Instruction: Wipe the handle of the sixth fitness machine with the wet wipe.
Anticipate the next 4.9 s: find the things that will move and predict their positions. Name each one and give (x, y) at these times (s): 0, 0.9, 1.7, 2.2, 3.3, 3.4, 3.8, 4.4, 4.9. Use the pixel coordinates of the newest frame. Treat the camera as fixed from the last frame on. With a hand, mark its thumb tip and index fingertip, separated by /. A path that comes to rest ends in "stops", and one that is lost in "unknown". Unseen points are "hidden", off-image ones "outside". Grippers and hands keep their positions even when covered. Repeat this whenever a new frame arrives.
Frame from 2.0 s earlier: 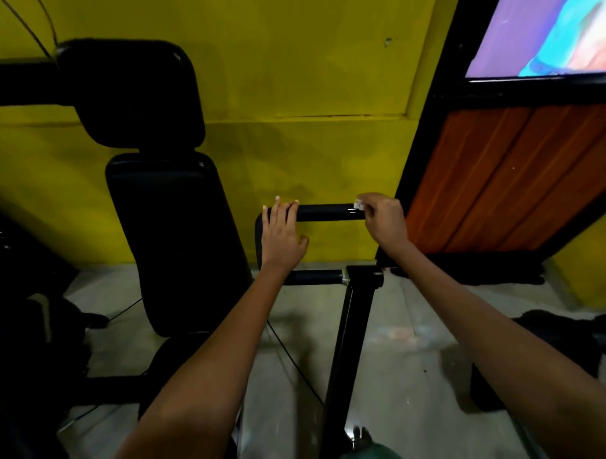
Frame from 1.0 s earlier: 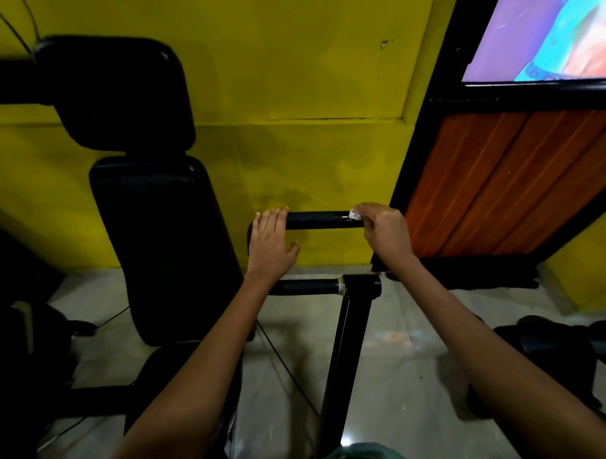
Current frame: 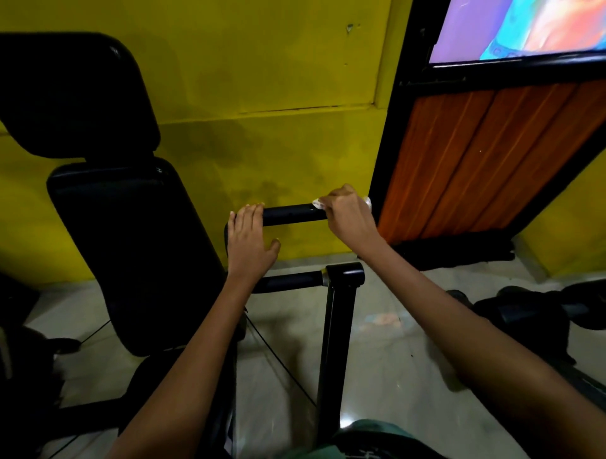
white wet wipe: (319, 203) (303, 210) (277, 217) (270, 207) (233, 229) (227, 224) (247, 219) (295, 216) (314, 212)
left hand: (275, 237)/(258, 203) (274, 239)/(260, 203) (257, 241)/(245, 205) (245, 245)/(223, 221) (244, 265)/(229, 246) (244, 264)/(229, 246) (248, 264)/(231, 247) (252, 241)/(243, 205) (257, 233)/(241, 205)
right hand: (331, 205)/(318, 204) (316, 212)/(305, 208) (289, 217)/(278, 215) (281, 202)/(270, 201) (246, 220)/(234, 222) (240, 215)/(229, 216) (260, 220)/(247, 217) (307, 217)/(297, 215) (326, 215)/(314, 212)

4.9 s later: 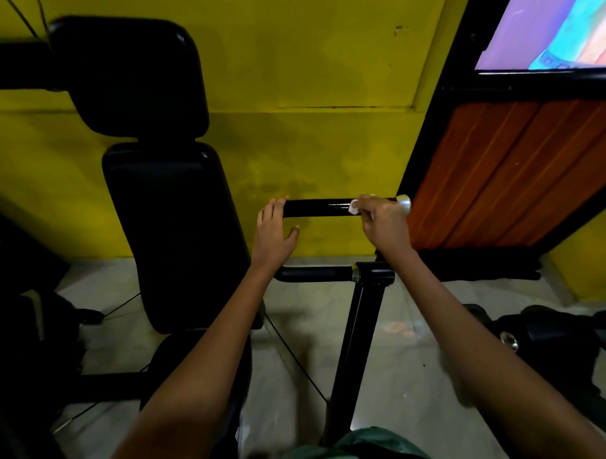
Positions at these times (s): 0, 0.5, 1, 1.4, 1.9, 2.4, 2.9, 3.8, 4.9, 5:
white wet wipe: (354, 206) (375, 210) (396, 205) (346, 205) (267, 217) (269, 221) (268, 231) (276, 261) (283, 278) (288, 274)
left hand: (295, 223)/(283, 194) (293, 225)/(282, 194) (293, 225)/(282, 194) (297, 271)/(277, 234) (295, 303)/(282, 263) (289, 296)/(280, 267) (245, 250)/(244, 239) (272, 219)/(270, 209) (278, 226)/(271, 201) (277, 227)/(270, 201)
right hand: (366, 210)/(354, 207) (387, 215)/(374, 214) (405, 206)/(397, 201) (358, 208)/(348, 199) (276, 232)/(266, 233) (275, 235)/(270, 235) (277, 234)/(269, 234) (285, 265)/(280, 264) (297, 285)/(284, 286) (303, 277)/(292, 277)

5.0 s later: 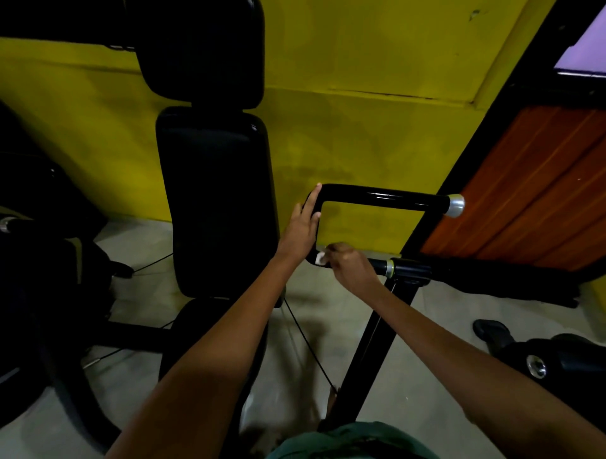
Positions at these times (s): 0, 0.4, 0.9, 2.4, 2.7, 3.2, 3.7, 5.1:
white wet wipe: (321, 258) (318, 251) (336, 262) (362, 260) (381, 254) (378, 265) (381, 268) (361, 259)
left hand: (319, 209)/(316, 183) (320, 209)/(316, 183) (333, 209)/(331, 179) (331, 210)/(338, 181) (330, 210)/(338, 181) (330, 212)/(338, 181) (330, 212)/(337, 181) (334, 208)/(338, 182)
right hand: (336, 264)/(325, 262) (328, 251)/(322, 249) (352, 279)/(340, 270) (373, 279)/(364, 267) (387, 265)/(383, 259) (391, 273)/(381, 264) (388, 278)/(383, 277) (375, 265)/(365, 261)

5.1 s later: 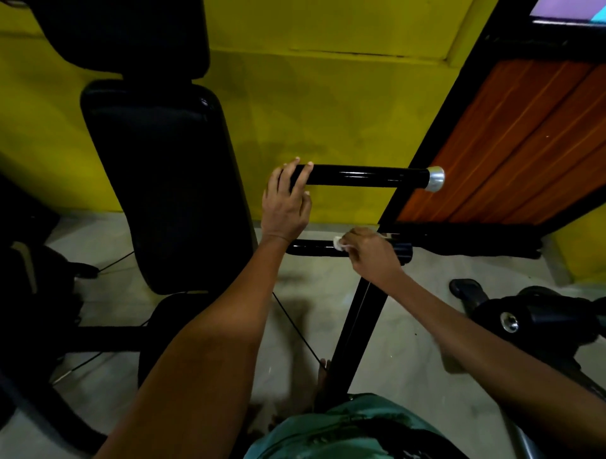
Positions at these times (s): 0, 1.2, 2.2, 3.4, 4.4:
white wet wipe: (339, 243) (355, 235) (344, 240) (387, 272) outside
left hand: (305, 191)/(307, 161) (305, 192)/(306, 161) (304, 193)/(307, 162) (328, 221)/(308, 168) outside/(559, 454)
right hand: (354, 248)/(344, 244) (371, 245)/(359, 231) (366, 250)/(346, 238) (392, 273)/(386, 274) outside

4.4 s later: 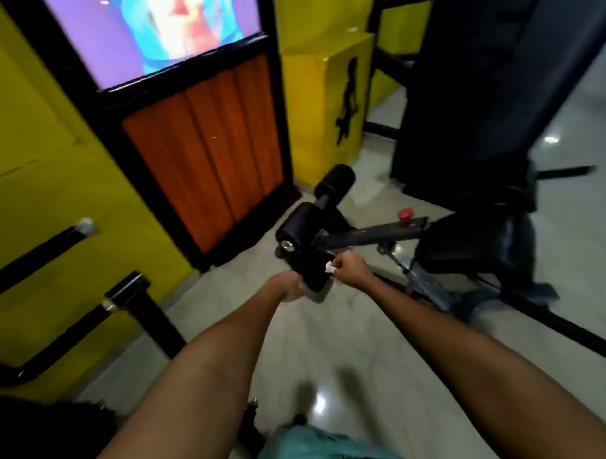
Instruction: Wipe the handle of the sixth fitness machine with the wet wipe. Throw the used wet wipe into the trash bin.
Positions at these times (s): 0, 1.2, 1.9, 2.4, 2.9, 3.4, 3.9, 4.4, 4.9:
white wet wipe: (330, 268) outside outside outside outside outside outside outside outside
left hand: (302, 288)/(299, 287) outside outside outside outside outside outside outside outside
right hand: (335, 271)/(340, 280) outside outside outside outside outside outside outside outside

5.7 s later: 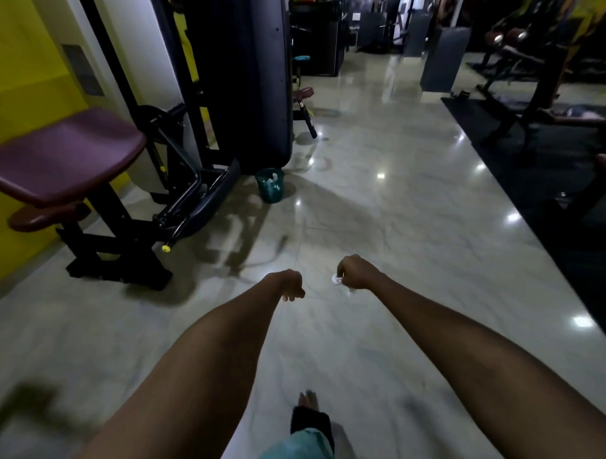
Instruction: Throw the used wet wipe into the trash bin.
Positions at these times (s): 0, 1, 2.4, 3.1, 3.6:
white wet wipe: (339, 281) (333, 144) (284, 108) (267, 120) (268, 123)
left hand: (298, 294)/(292, 299) (313, 152)/(309, 158) (274, 110)/(272, 115) (261, 120)/(258, 126) (261, 124)/(258, 131)
right hand: (338, 281)/(343, 282) (331, 142)/(335, 145) (283, 106)/(284, 109) (268, 119)/(270, 119) (270, 122)/(271, 122)

